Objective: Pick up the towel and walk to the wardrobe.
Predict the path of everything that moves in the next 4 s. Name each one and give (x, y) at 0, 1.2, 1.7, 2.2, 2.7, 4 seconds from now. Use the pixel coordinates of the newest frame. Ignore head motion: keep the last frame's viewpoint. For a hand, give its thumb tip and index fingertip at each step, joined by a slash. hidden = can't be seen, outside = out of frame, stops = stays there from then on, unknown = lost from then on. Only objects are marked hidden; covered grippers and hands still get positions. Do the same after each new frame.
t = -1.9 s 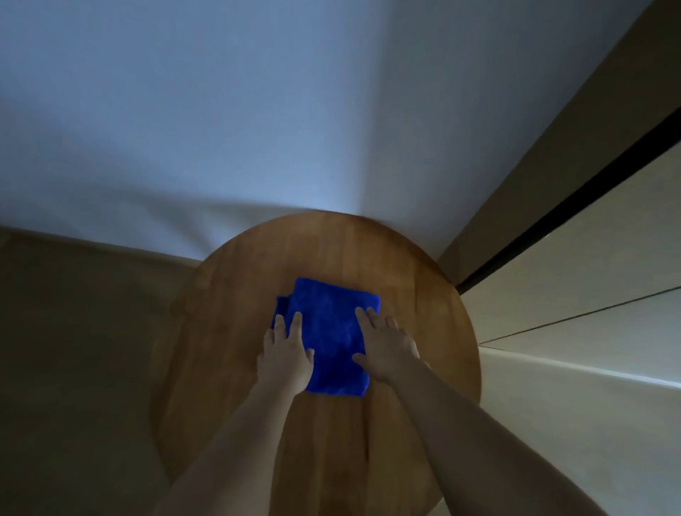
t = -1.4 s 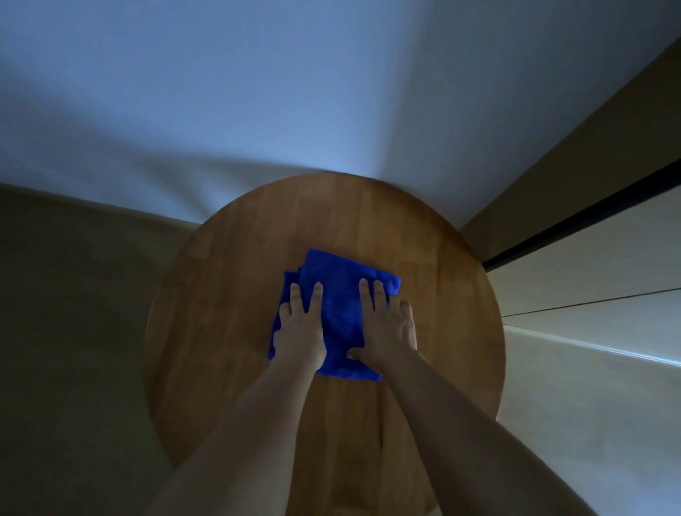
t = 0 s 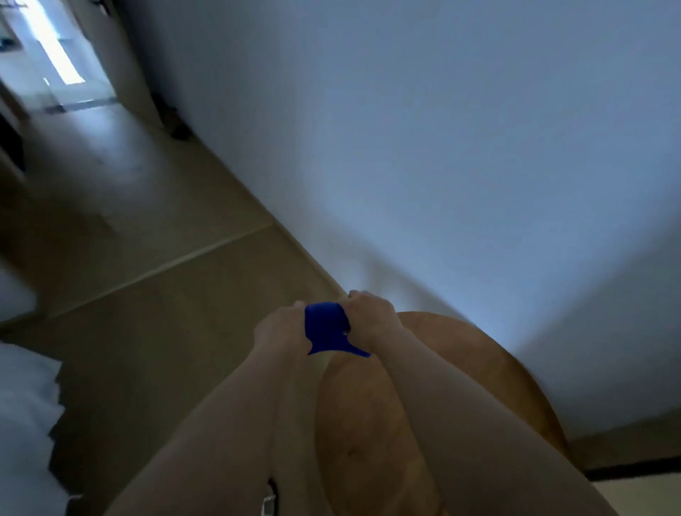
blue towel: (328, 327) (117, 214) (110, 149) (72, 116) (56, 98) outside
left hand: (299, 337)/(300, 317) (94, 220)/(96, 213) (91, 152)/(90, 148) (54, 116)/(54, 113) (39, 99)/(40, 96) outside
right hand: (345, 320)/(340, 305) (124, 204)/(123, 196) (117, 139)/(115, 135) (79, 108)/(73, 98) (60, 90)/(51, 84) outside

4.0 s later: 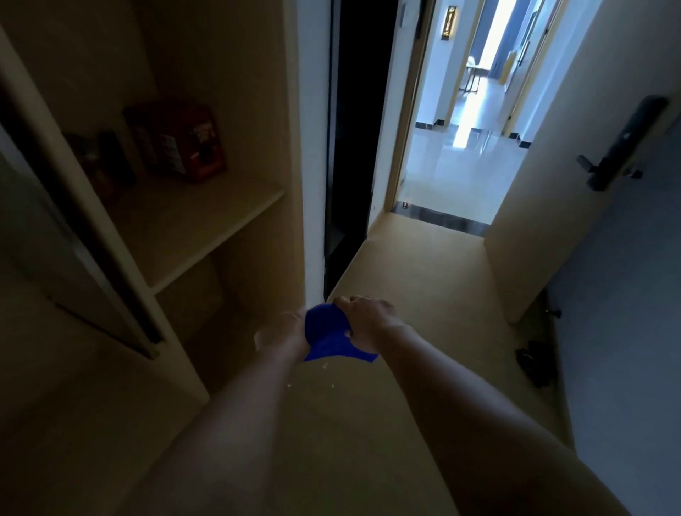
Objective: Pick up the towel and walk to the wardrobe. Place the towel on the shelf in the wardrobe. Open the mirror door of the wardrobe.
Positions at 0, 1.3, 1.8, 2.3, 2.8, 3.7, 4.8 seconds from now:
blue towel: (328, 332) (197, 216) (191, 218) (198, 217) stops
full-length framed mirror door: (58, 250) (58, 250) (58, 250) (58, 250) (58, 250) outside (41, 94)
left hand: (300, 332)/(305, 319) (189, 229)/(166, 212) (191, 235)/(165, 220) (174, 225)/(172, 235) (128, 271)/(129, 285) (103, 299)/(102, 295) (190, 331)/(175, 315)
right hand: (346, 322)/(333, 297) (218, 210)/(204, 201) (215, 224)/(202, 208) (195, 217)/(188, 219) (112, 250)/(97, 250) (106, 266)/(100, 258) (243, 236)/(244, 236)

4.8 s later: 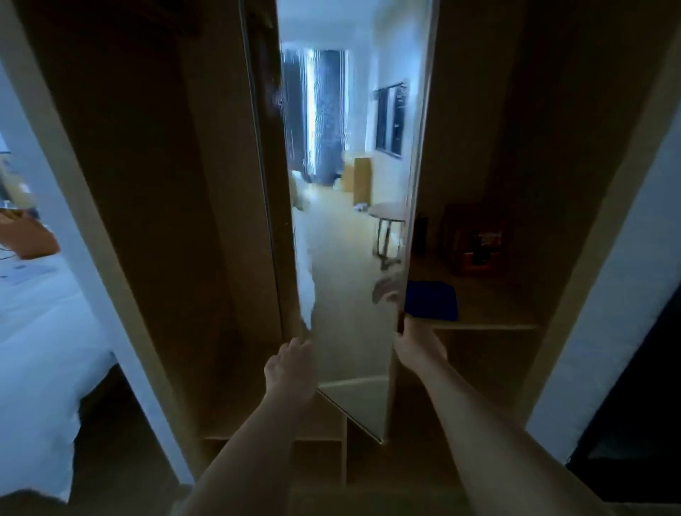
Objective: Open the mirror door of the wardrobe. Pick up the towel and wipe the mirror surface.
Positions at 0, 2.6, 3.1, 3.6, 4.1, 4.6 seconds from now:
blue towel: (429, 300) (429, 300) (429, 300) (435, 303) (438, 314) (375, 390)
full-length framed mirror door: (351, 197) (334, 195) stops
left hand: (304, 359)/(312, 344) (412, 329)/(419, 318) (438, 328)/(433, 302) (441, 324)/(438, 295) (450, 340)/(441, 305) (368, 351)/(373, 348)
right hand: (391, 330)/(395, 331) (450, 316)/(452, 299) (447, 320)/(442, 294) (451, 323)/(453, 306) (455, 311)/(450, 314) (383, 368)/(388, 341)

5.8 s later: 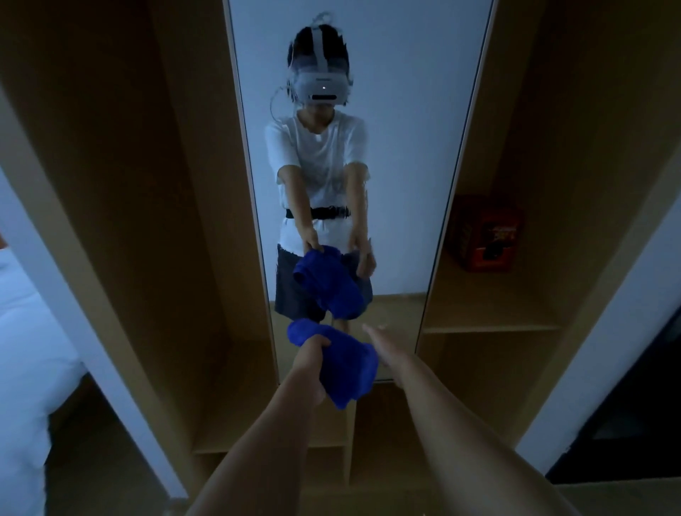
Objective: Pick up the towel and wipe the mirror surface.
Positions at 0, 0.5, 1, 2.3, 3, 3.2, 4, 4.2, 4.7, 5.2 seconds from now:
blue towel: (340, 360) (347, 348) (371, 348) (338, 207) (293, 53) outside outside outside outside outside
full-length framed mirror door: (353, 160) (353, 160) (353, 160) (353, 160) (343, 140) (345, 130) (361, 84) (361, 74) (355, 69) (358, 61)
left hand: (333, 345)/(328, 350) (337, 326)/(325, 323) (369, 311)/(362, 333) (302, 168)/(327, 183) (215, 15)/(230, 28) outside outside outside outside outside
right hand: (361, 323)/(361, 334) (342, 324)/(341, 331) (391, 294)/(374, 282) (346, 169)/(321, 187) outside outside outside outside outside outside

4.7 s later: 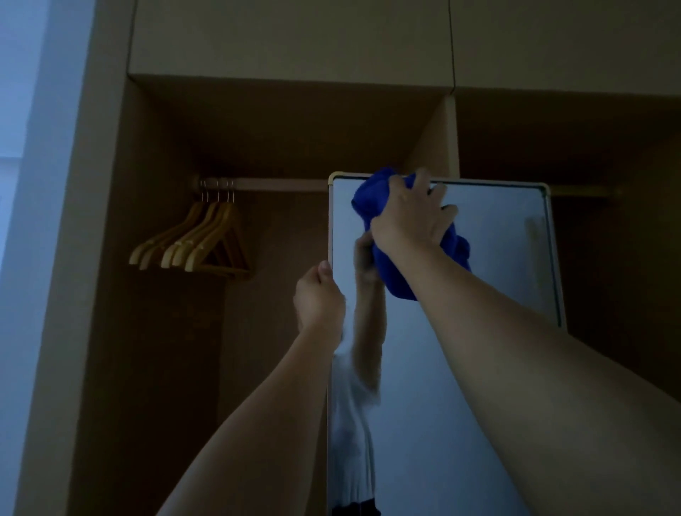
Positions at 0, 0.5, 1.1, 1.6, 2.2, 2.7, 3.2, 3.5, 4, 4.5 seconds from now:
blue towel: (410, 231) (386, 231) (412, 229) (440, 237) (440, 237) (509, 249) (552, 254) (544, 283) (455, 257) (401, 231)
left hand: (318, 260)/(332, 265) (318, 260)/(335, 271) (316, 262)/(334, 272) (316, 263)/(330, 274) (311, 262)/(326, 275) (312, 262)/(321, 272) (311, 261)/(323, 272) (312, 261)/(323, 274) (315, 269)/(331, 291) (315, 283)/(327, 302)
right hand: (375, 216)/(392, 181) (349, 213)/(353, 181) (374, 214)/(377, 179) (406, 220)/(409, 186) (409, 227)/(413, 187) (483, 225)/(499, 191) (527, 220)/(547, 194) (516, 250)/(539, 225) (422, 242)/(454, 196) (376, 229)/(379, 181)

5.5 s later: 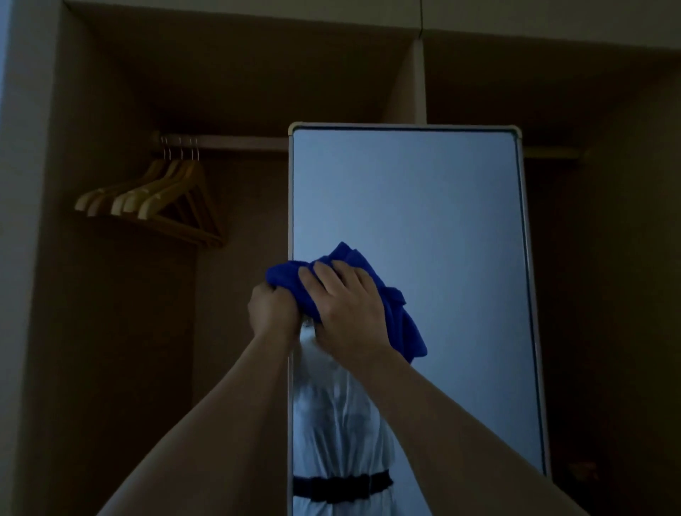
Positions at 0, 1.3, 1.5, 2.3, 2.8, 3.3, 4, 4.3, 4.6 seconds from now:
blue towel: (351, 296) (371, 272) (380, 285) (439, 258) (459, 279) (497, 218) (503, 316) (498, 336) (465, 288)
full-length framed mirror door: (415, 351) (413, 354) (410, 352) (408, 352) (403, 352) (403, 351) (396, 351) stops
left hand: (279, 293)/(290, 288) (280, 284)/(297, 316) (278, 284)/(298, 317) (277, 285)/(296, 316) (276, 289)/(289, 319) (274, 288)/(283, 314) (272, 289)/(274, 311) (269, 287)/(274, 314) (273, 293)/(279, 325)
right hand: (318, 304)/(309, 270) (347, 290)/(335, 244) (359, 297)/(346, 257) (414, 259)/(417, 219) (434, 277)/(447, 239) (491, 192)/(503, 163) (484, 297)/(517, 273) (470, 326)/(501, 296) (437, 287)/(465, 254)

